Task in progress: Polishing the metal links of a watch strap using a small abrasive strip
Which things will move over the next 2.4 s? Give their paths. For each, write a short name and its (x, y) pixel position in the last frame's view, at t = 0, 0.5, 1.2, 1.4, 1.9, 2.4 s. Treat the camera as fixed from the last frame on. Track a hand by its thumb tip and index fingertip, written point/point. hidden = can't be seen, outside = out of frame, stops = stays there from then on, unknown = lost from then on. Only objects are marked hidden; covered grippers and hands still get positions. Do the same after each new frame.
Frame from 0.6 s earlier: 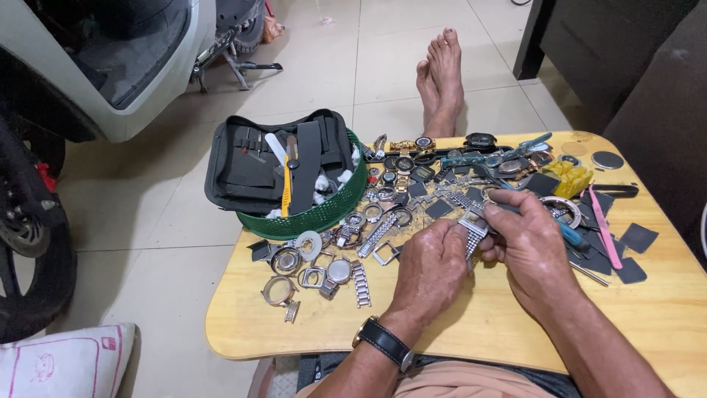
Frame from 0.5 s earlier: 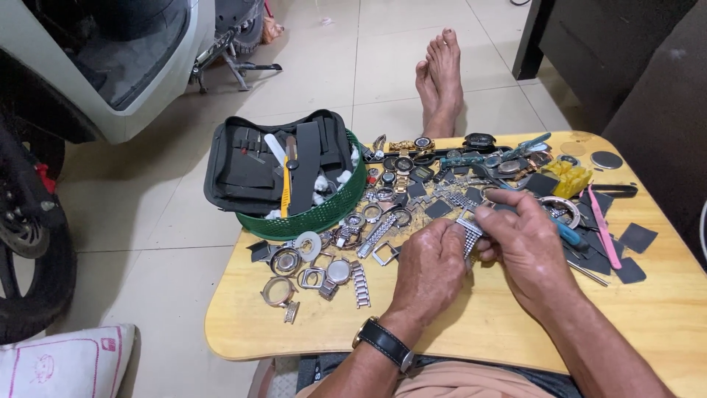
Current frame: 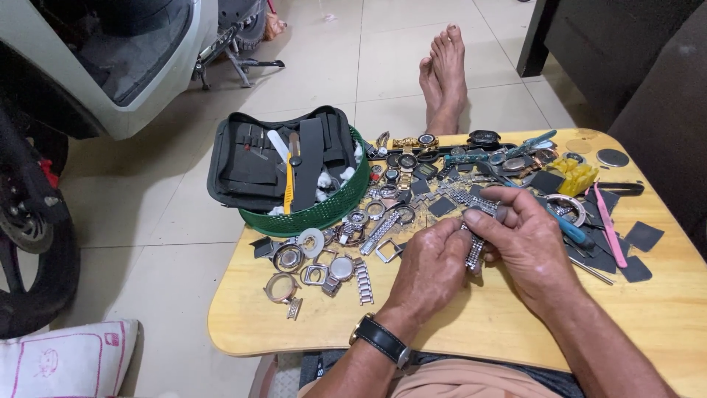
right hand: (467, 214)/(485, 192) (474, 203)/(490, 195) (488, 202)/(498, 191) stops

